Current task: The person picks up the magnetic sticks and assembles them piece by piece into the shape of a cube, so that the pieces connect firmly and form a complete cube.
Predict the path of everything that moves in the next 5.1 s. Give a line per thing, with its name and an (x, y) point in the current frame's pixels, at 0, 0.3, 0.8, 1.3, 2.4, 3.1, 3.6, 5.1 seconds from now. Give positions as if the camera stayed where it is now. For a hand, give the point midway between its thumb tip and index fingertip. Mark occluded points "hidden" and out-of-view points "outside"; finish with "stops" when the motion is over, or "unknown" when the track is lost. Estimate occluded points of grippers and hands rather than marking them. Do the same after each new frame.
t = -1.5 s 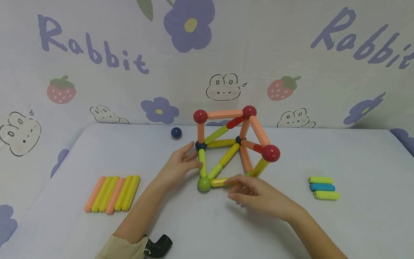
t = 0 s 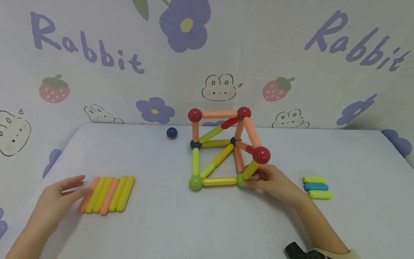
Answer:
long peach magnetic stick: (89, 195) (89, 195) (88, 188) (139, 167) (195, 168) stops
dark blue magnetic ball: (172, 132) (172, 132) (172, 132) (172, 132) (172, 132) (172, 132) (172, 133) (182, 141)
left hand: (102, 176) (107, 179) (107, 172) (150, 159) (202, 161) (189, 138) (181, 125) (192, 140)

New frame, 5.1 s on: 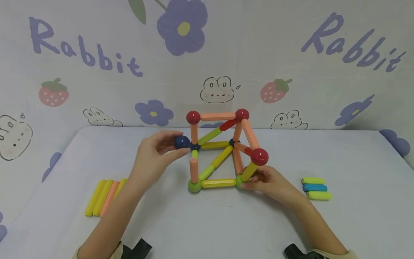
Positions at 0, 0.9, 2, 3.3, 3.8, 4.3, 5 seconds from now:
dark blue magnetic ball: (181, 142) (191, 159) stops
long yellow magnetic stick: (96, 198) (96, 198) (96, 198) (126, 171) (156, 149) (178, 135) (191, 136)
left hand: (191, 142) (190, 151) (116, 179) (138, 156) (161, 136) (178, 125) (196, 127)

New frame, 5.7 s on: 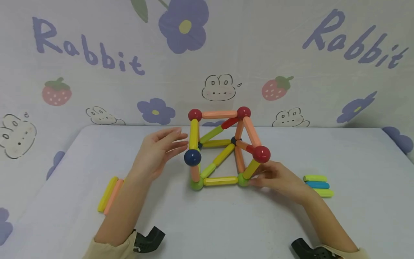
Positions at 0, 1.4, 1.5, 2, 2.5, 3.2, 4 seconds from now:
long yellow magnetic stick: (108, 194) (108, 194) (108, 195) (109, 195) (129, 190) (189, 207) (227, 199)
short lime magnetic stick: (315, 178) (315, 178) (314, 178) (313, 177) (310, 172) (299, 171) (283, 175)
left hand: (188, 129) (123, 176) (124, 178) (126, 178) (147, 175) (201, 188) (234, 184)
right hand: (249, 172) (301, 164) (301, 166) (301, 171) (298, 167) (287, 165) (274, 170)

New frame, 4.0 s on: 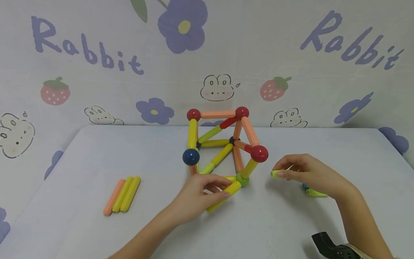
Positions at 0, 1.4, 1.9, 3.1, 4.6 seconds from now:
long yellow magnetic stick: (224, 196) (232, 207) (230, 207) (224, 210) (184, 160)
short lime magnetic stick: (280, 174) (257, 190) (256, 185) (240, 174) (172, 137)
left hand: (232, 183) (240, 194) (239, 193) (232, 187) (185, 148)
right hand: (272, 170) (251, 187) (258, 175) (258, 151) (256, 151)

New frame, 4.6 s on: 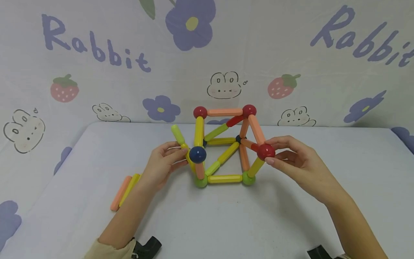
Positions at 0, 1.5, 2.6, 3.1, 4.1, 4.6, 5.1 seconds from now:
long yellow magnetic stick: (190, 158) (195, 143) hidden hidden hidden hidden hidden
short lime magnetic stick: (178, 135) (194, 125) hidden hidden hidden hidden hidden
long peach magnetic stick: (121, 193) (121, 193) (121, 193) (123, 189) (126, 183) (153, 154) (197, 138)
left hand: (191, 146) (202, 129) (197, 141) (154, 158) (142, 167) (163, 147) (204, 137)

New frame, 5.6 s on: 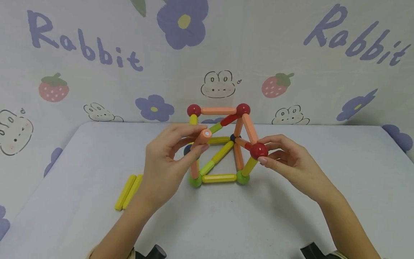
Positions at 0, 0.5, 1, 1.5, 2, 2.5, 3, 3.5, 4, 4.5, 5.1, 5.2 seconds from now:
long peach magnetic stick: (202, 140) (203, 139) (222, 154) (225, 152) stops
long yellow magnetic stick: (125, 192) (125, 192) (125, 192) (125, 192) (125, 192) (125, 192) (125, 193) (126, 192) (160, 188) (193, 196) (214, 199) (215, 199)
short blue magnetic stick: hidden hidden hidden (318, 182) (318, 182) (318, 182) (314, 183) (313, 181) (312, 180) (289, 183) (255, 196) (252, 196)
left hand: (211, 139) (206, 145) (221, 153) (223, 152) (208, 149) (148, 161) (142, 181) (145, 180) (174, 179) (207, 187) (226, 191) (226, 191)
right hand: (258, 149) (258, 150) (256, 150) (253, 150) (266, 147) (297, 159) (304, 176) (305, 175) (302, 173) (279, 177) (249, 190) (246, 190)

